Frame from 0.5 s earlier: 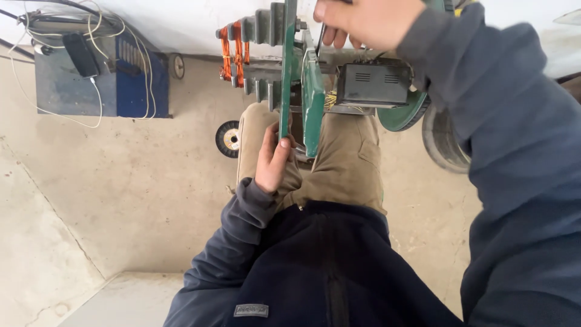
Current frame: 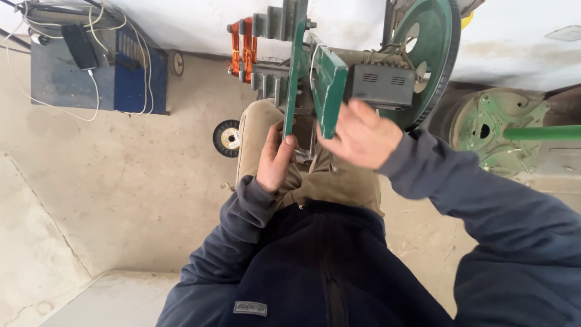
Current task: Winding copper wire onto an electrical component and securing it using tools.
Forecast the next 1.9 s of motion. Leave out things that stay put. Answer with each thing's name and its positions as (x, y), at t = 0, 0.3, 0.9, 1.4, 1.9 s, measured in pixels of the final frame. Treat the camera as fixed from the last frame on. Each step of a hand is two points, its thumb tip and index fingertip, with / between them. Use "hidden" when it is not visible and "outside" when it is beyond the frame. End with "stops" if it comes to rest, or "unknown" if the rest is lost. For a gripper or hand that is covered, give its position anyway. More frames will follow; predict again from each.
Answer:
metal hand tool with dark handle: (334, 141) (337, 197) (346, 191) (348, 192) (350, 187)
bundle of copper wire coils: (242, 50) (242, 50) (238, 54) (239, 55) (227, 51)
left hand: (290, 138)/(291, 122) (293, 136)/(291, 120) (253, 49)/(262, 40) (249, 44)/(256, 32) (222, 41)/(226, 38)
right hand: (336, 134)/(325, 118) (336, 189)/(324, 183) (341, 194)/(336, 188) stops

